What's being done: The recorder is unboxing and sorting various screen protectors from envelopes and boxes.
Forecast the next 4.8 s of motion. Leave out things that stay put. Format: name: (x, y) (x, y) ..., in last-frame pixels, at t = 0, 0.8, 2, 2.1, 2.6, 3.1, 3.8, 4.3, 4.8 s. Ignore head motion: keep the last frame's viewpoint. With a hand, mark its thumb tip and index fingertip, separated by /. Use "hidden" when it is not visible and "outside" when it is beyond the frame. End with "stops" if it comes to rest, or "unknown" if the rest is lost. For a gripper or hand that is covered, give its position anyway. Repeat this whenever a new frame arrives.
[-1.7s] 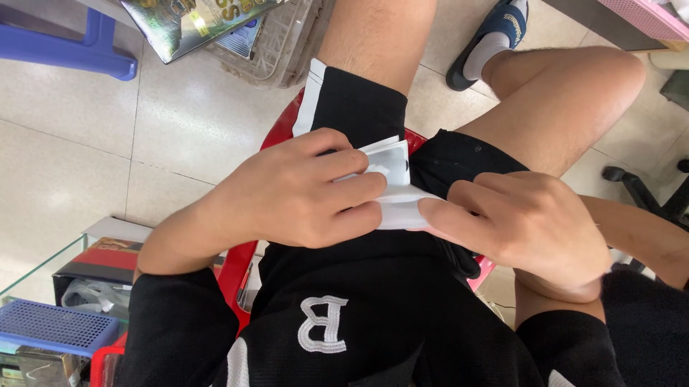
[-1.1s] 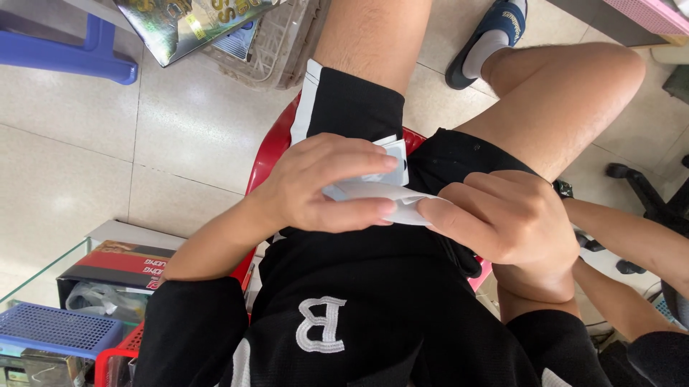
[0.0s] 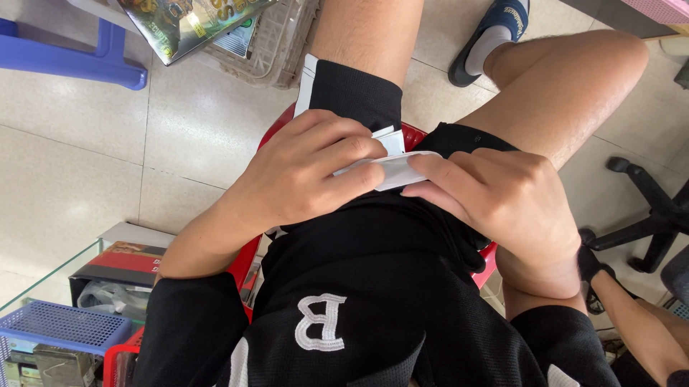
black glass screen protector: hidden (431, 196) (510, 184) (508, 183) (498, 169) (524, 190) (520, 203) (510, 183) (569, 250)
white paper envelope marked 6P: (385, 172) (383, 162) (392, 168) (390, 166) (378, 147) (380, 147) (373, 135) (388, 129) (385, 137)
left hand: (381, 178)/(372, 172) (350, 164)/(362, 154) (380, 163)/(390, 162) (384, 167)/(394, 152) (383, 162)/(385, 132) (378, 161)/(366, 139) (374, 159)/(360, 139) (387, 159)/(377, 133) (376, 169)/(369, 152)
right hand: (414, 188)/(423, 159) (434, 201)/(434, 168) (540, 176)/(589, 174) (535, 174)/(583, 168) (518, 170)/(556, 161) (561, 179)/(599, 170) (542, 194)/(578, 186) (528, 172)/(560, 154) (611, 246)/(603, 242)

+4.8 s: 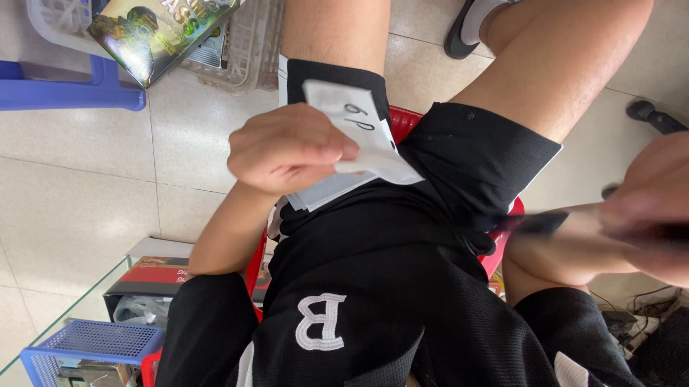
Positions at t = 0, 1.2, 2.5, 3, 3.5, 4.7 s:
black glass screen protector: (576, 228) (459, 225) hidden (398, 201) (421, 223) (487, 205)
translucent plastic sleeve: hidden (432, 176) (378, 165) (381, 178) (380, 172) (369, 165)
white paper envelope marked 6P: (357, 131) (364, 173) (360, 183) (357, 186) (358, 176) (396, 139)
left hand: (354, 165)/(342, 149) (340, 186)/(335, 166) (356, 147)/(381, 138) (370, 157)/(383, 115) (371, 153)/(386, 121) (375, 142)/(382, 136)
right hand: (622, 219)/(614, 216) (427, 198)/(436, 187) (353, 146)/(372, 141) (367, 164)/(381, 158) (374, 165)/(384, 158) (478, 209)/(503, 192)

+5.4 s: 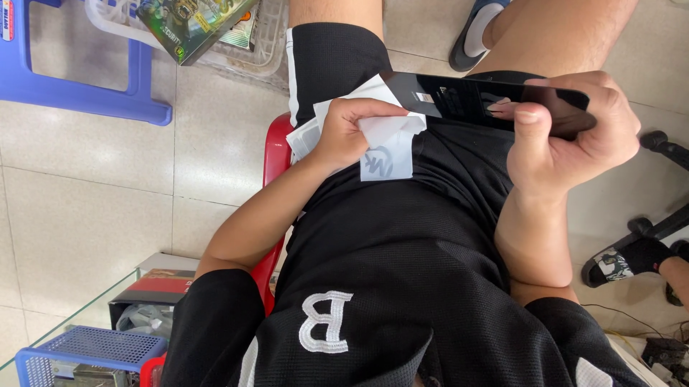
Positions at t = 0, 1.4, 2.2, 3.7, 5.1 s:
black glass screen protector: (484, 104) (478, 105) (463, 106) (415, 70) (387, 105)
translucent plastic sleeve: (388, 147) (389, 131) (390, 129) (391, 111) (383, 125)
white paper envelope marked 6P: (368, 99) (371, 96) (388, 94) (379, 136) hidden
left hand: (393, 126)/(403, 116) (394, 117)/(399, 119) (391, 122)/(396, 110) (384, 111)/(391, 94) (381, 106)/(388, 101)
right hand: (530, 95)/(553, 84) (509, 88)/(534, 80) (485, 88)/(503, 85) (424, 72)/(429, 17) (409, 98)/(396, 48)

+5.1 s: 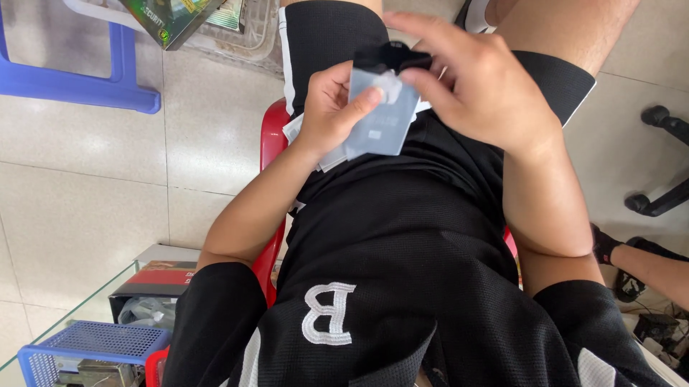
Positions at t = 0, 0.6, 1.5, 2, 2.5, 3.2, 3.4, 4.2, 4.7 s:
black glass screen protector: (385, 91) (400, 96) (414, 57) (416, 82) (515, 20) (585, 78) (574, 114) (533, 124) (500, 125)
translucent plastic sleeve: (381, 113) (392, 111) (412, 67) (416, 84) (511, 23) (583, 79) (571, 114) (536, 124) (500, 125)
white paper envelope marked 6P: hidden (346, 150) (367, 133) (367, 129) (379, 111) (401, 136) (395, 137) (385, 124) (379, 128)
left hand: (378, 92)/(386, 87) (385, 99)/(392, 95) (382, 99)/(390, 83) (382, 102)/(389, 83) (377, 100)/(371, 80) (376, 123)/(388, 118) (376, 128)/(381, 118) (381, 120)/(383, 104) (385, 123)/(386, 111)
right hand: (409, 83)/(395, 29) (419, 72)/(423, 49) (468, 37)/(475, 8) (424, 85)/(453, 22) (562, 46)/outside (668, 100)/(666, 70) (666, 116)/(675, 83) (585, 138)/(615, 118) (547, 123)/(572, 97)

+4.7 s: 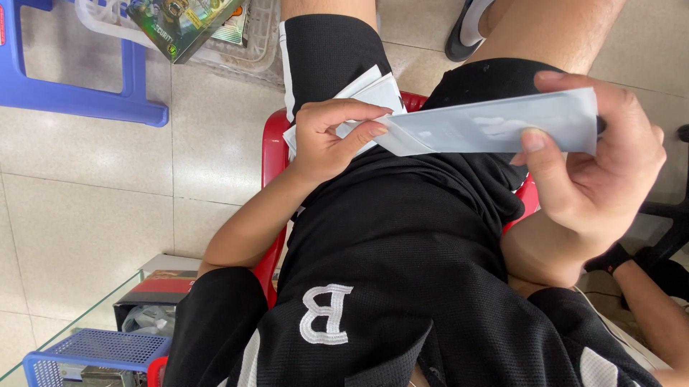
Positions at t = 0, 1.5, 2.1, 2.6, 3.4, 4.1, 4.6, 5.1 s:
white paper envelope marked 6P: (377, 131) (363, 113) (358, 120) (352, 72) (459, 97) (407, 106) hidden hidden
green holographic screen protector box: (181, 22) (181, 22) (181, 22) (234, 53) (312, 98) (322, 109) (272, 27) outside
white paper envelope: hidden hidden hidden (337, 149) (337, 149) (337, 149) (337, 149) (360, 111)
left hand: (382, 127)/(383, 115) (362, 107)/(366, 96) (363, 106)/(366, 86) unknown
right hand: (534, 120)/(556, 95) (387, 120)/(375, 79) (371, 128)/(363, 78) (410, 58)/(413, 53) (507, 120)/(542, 91) (448, 130)/(470, 63) (392, 134)/(403, 62) (391, 109)/(397, 91)

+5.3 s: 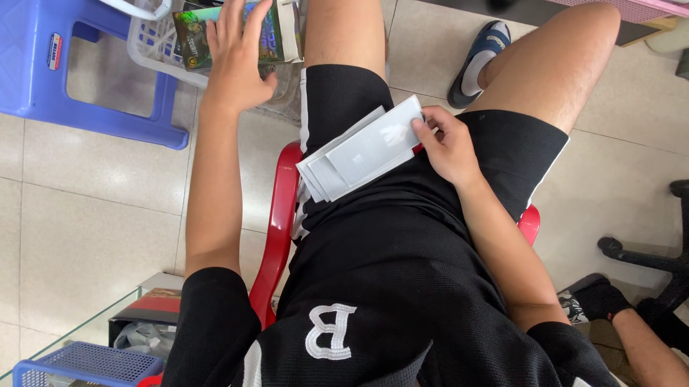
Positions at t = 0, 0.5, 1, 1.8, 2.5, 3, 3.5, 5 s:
white paper envelope: (376, 141) (387, 187) (389, 252) (373, 211) (390, 206) (299, 141) (319, 132) (405, 214)
black glass screen protector: hidden hidden hidden (525, 168) (402, 208) (358, 159) (367, 153) (503, 214)
left hand: (272, 69)/(270, 2) (368, 215)/(415, 170) (385, 245)/(424, 215) (375, 177)/(408, 177) (363, 202)/(432, 192) (318, 145)/(391, 128) (329, 141)/(377, 147) (376, 190)/(390, 191)
right hand: (412, 126)/(411, 120) (421, 153)/(442, 136) (430, 216)/(443, 202) (674, 158)/(645, 154) (437, 137)/(433, 139) (364, 284)/(337, 236) (371, 257)/(334, 199) (553, 205)/(573, 184)

